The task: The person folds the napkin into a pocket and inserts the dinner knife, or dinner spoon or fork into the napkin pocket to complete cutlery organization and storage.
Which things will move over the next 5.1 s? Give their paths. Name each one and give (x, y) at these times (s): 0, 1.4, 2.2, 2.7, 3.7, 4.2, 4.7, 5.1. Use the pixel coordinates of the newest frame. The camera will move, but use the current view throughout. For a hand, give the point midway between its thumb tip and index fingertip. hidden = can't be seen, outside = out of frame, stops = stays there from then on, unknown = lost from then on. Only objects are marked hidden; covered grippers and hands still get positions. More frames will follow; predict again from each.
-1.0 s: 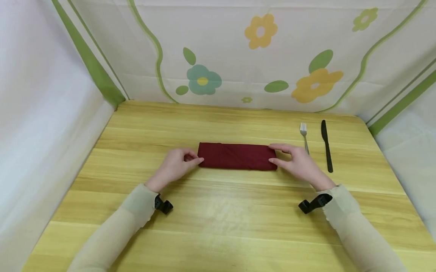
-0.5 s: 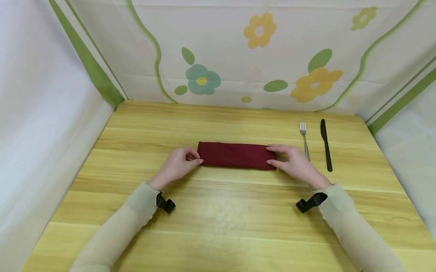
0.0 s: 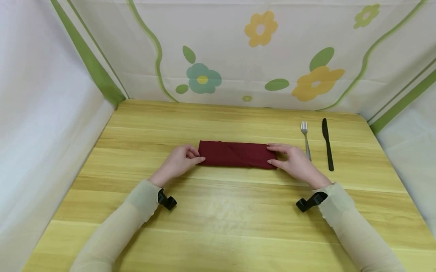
left hand: (201, 159) (198, 161) (212, 155) (226, 183) (243, 188) (251, 188) (252, 187) unknown

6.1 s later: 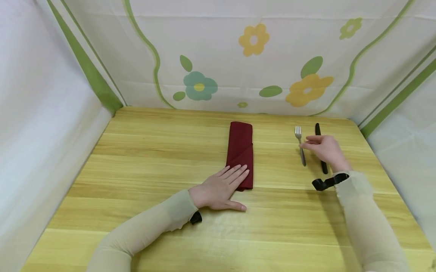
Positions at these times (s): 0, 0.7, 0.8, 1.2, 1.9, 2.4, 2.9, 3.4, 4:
silver fork: (300, 145) (299, 146) (299, 146) (300, 145) (297, 128) (283, 128) (257, 141) (250, 148) (256, 148)
left hand: (248, 191) (248, 191) (248, 190) (249, 191) (248, 191) (249, 175) (247, 160) (247, 165) (249, 165)
right hand: (305, 140) (300, 142) (299, 142) (300, 139) (297, 122) (281, 123) (256, 136) (251, 137) (258, 131)

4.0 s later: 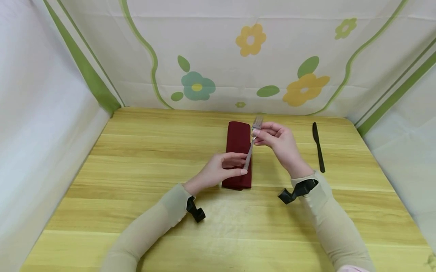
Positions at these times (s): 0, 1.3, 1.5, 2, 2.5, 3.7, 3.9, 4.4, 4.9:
silver fork: (252, 144) (239, 136) (236, 135) (233, 139) (232, 143) (232, 147) (232, 148) (231, 150) (230, 151)
right hand: (256, 130) (244, 120) (239, 122) (236, 128) (234, 134) (235, 135) (235, 137) (233, 141) (232, 141)

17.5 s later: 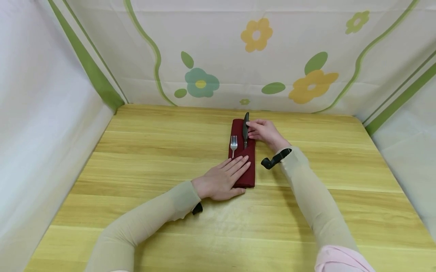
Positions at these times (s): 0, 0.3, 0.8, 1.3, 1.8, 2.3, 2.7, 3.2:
right hand: (247, 123) (247, 124) (249, 128) (248, 131) (247, 136) (251, 133) (253, 131) unknown

